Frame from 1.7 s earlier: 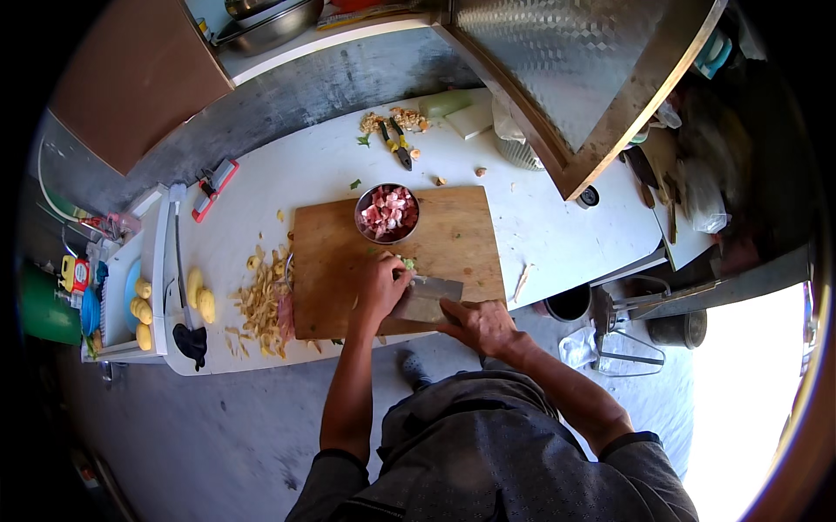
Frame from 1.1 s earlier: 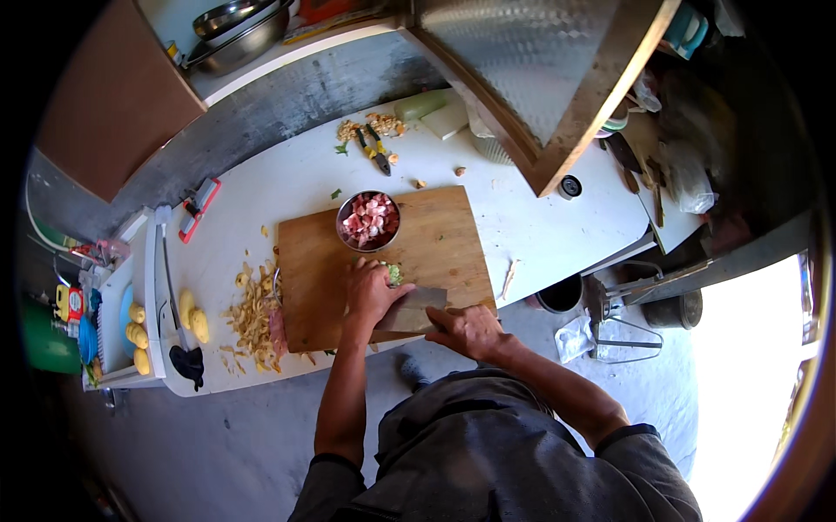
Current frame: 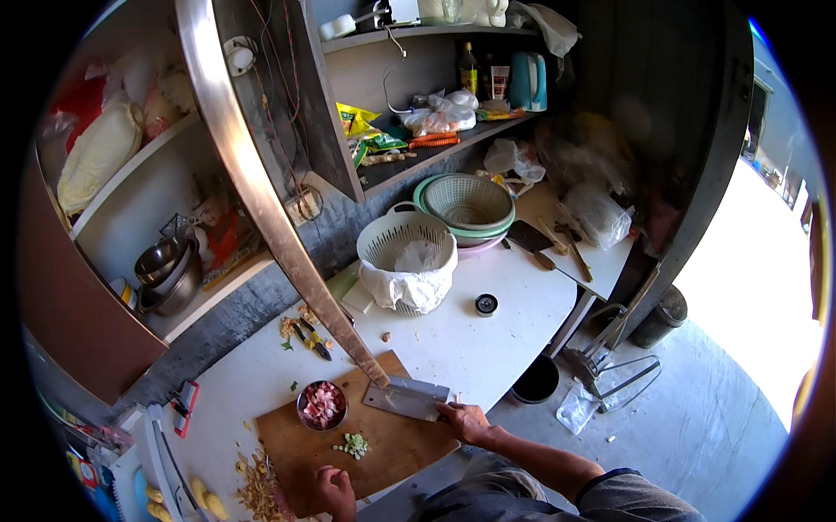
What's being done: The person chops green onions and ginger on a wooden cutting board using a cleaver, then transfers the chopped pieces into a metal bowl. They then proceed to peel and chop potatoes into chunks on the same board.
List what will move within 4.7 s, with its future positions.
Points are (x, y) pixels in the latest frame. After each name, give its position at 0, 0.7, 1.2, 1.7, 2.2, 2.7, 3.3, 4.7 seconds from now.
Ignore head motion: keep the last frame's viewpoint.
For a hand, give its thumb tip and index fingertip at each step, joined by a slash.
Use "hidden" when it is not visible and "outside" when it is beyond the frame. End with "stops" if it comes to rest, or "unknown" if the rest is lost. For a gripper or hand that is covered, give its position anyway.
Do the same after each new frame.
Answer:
steel cleaver: (411, 399) (416, 402) (416, 402) (416, 402) (416, 402) (416, 402) (408, 398) (365, 474)
long piece of ginger root: (387, 158) (387, 158) (391, 161) (403, 203) (426, 304) (422, 400) (352, 481) (355, 481)
left hand: (344, 475)/(338, 473) (375, 471)/(369, 472) (403, 508)/(399, 509) (389, 496)/(382, 496) (396, 442)/(384, 434) (404, 439)/(378, 411) (353, 486)/(355, 479) (365, 479)/(353, 470)
right hand: (440, 422)/(437, 406) (445, 231)/(441, 214) (401, 162)/(409, 161) (437, 218)/(437, 212) (458, 329)/(459, 321) (420, 438)/(421, 435) (442, 427)/(431, 401) (401, 483)/(395, 469)

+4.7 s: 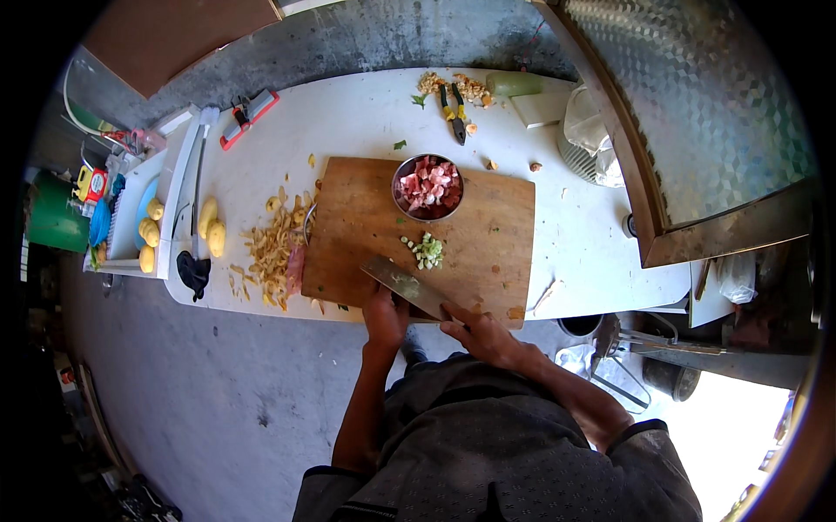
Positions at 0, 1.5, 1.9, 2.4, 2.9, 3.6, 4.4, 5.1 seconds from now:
left hand: (403, 291)/(400, 274) (406, 296)/(404, 292) stops
right hand: (444, 327)/(445, 304) (452, 340)/(452, 326) stops

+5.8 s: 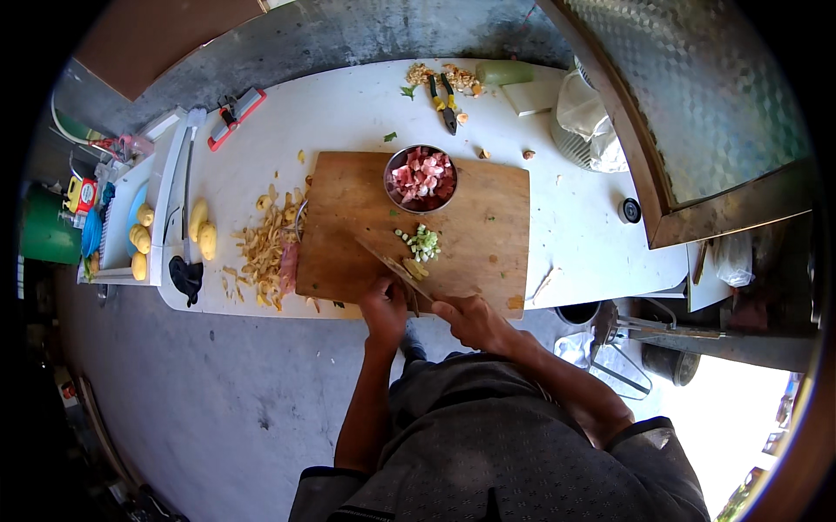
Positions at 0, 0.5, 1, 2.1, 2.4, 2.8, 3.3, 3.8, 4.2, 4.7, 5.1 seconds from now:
steel cleaver: (398, 271) (407, 291) (385, 272) (412, 297) (384, 275) (401, 278) (411, 296) (384, 273) (408, 284) (415, 302) (406, 292)
right hand: (437, 306)/(440, 313) (446, 326)/(446, 314) (417, 302)/(417, 298) (453, 332)/(452, 325) (421, 307)/(423, 304) (441, 311)/(445, 320) (452, 332)/(450, 326) (421, 307)/(423, 305) (447, 321)/(448, 321) (455, 340)/(453, 326) (445, 329)/(442, 319)

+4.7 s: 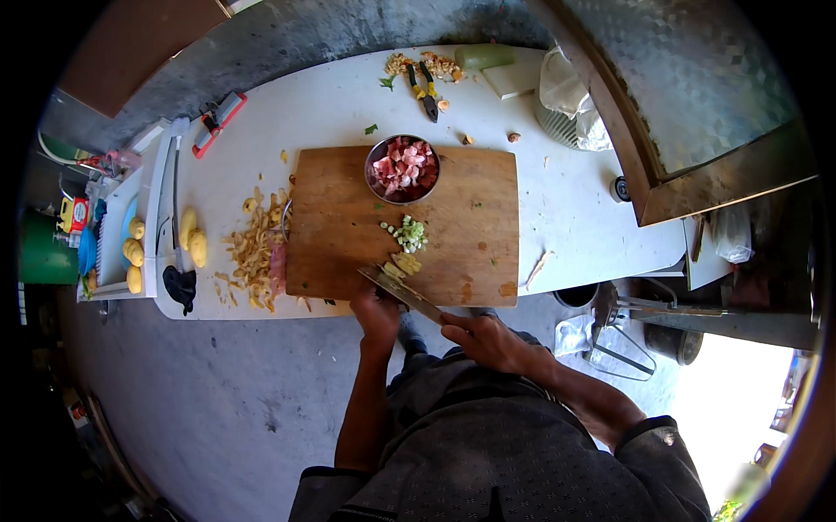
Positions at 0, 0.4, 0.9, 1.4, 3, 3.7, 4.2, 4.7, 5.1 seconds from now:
steel cleaver: (405, 295) (396, 285) (390, 277) (405, 282) (409, 298) (382, 274) (411, 289) (417, 293) (414, 304)
right hand: (447, 331)/(446, 317) (437, 320)/(433, 311) (433, 306)/(433, 303) (447, 317)/(445, 309) (451, 335)/(450, 320) (426, 311)/(426, 307) (453, 324)/(452, 315) (458, 330)/(458, 314) (455, 341)/(457, 328)

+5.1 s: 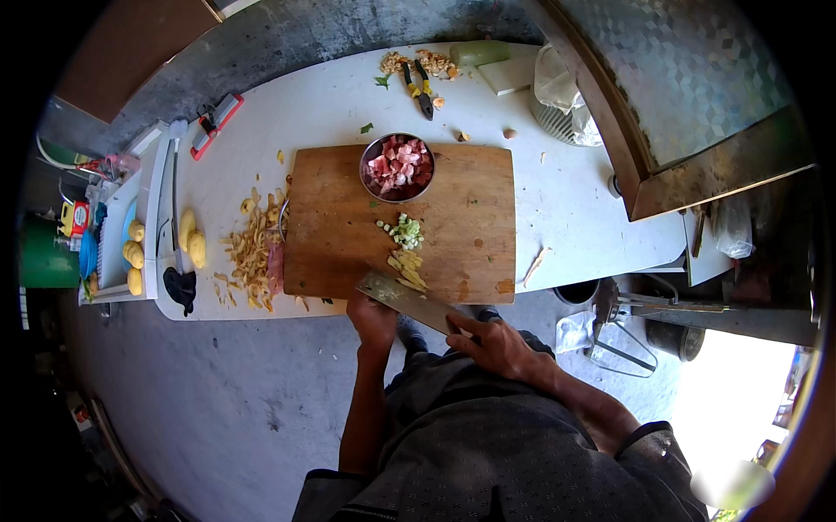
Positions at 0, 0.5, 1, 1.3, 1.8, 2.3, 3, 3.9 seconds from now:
steel cleaver: (410, 303) (413, 296) (403, 298) (404, 297) (406, 302) (405, 297) (380, 277) (439, 270)
long piece of ginger root: (381, 288) (371, 284) (381, 280) (383, 278) (385, 281) hidden hidden (415, 254)
left hand: (395, 288)/(383, 277) (377, 284)/(373, 281) (393, 287)/(386, 275) (392, 287)/(389, 276) (393, 285)/(391, 276) (393, 288)/(392, 278) (393, 281)/(388, 275) (404, 252)/(395, 243)
right hand: (451, 339)/(453, 326) (455, 334)/(457, 324) (443, 336)/(443, 318) (444, 333)/(443, 315) (451, 338)/(452, 325) (448, 333)/(449, 320) (419, 313)/(420, 311) (459, 301)/(452, 268)

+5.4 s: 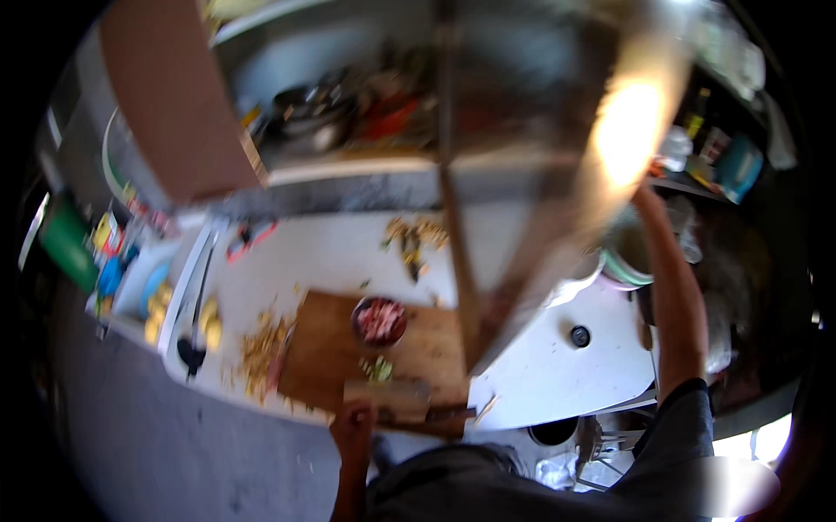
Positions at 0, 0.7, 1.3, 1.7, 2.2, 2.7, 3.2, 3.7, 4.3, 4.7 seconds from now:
steel cleaver: (392, 402) (383, 402) (377, 424) (390, 435) (432, 426) (451, 411) (449, 415) stops
left hand: (368, 414)/(364, 410) (351, 416)/(338, 407) (373, 411)/(371, 405) (369, 403)/(366, 402) (372, 413)/(373, 410) (368, 414)/(367, 409) (370, 406)/(371, 394) (371, 407)/(374, 395) (370, 406)/(370, 397) (356, 399)/(359, 392)
right hand: (582, 161)/(589, 163) (429, 425)/(428, 404) (439, 445)/(423, 426) (449, 459)/(437, 440) (486, 464)/(479, 442) (492, 459)/(493, 438) (486, 464)/(488, 443) (484, 468)/(486, 446) stops

